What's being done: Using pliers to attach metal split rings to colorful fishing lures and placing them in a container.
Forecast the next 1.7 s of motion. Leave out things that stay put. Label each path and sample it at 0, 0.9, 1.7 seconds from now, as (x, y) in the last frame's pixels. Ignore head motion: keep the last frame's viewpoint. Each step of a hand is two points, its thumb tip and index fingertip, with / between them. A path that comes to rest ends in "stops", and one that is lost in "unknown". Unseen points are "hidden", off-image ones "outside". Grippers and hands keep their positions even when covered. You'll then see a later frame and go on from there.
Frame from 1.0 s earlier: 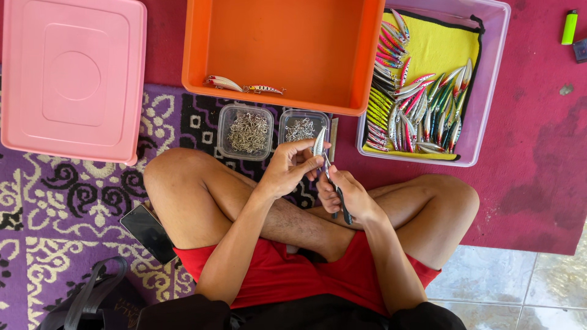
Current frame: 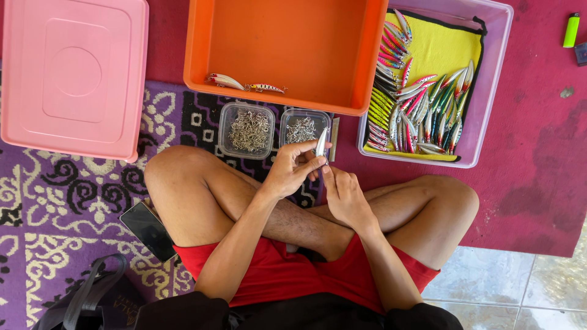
right hand: (320, 164)/(325, 185) (330, 162)/(325, 187) (321, 177)/(322, 168)

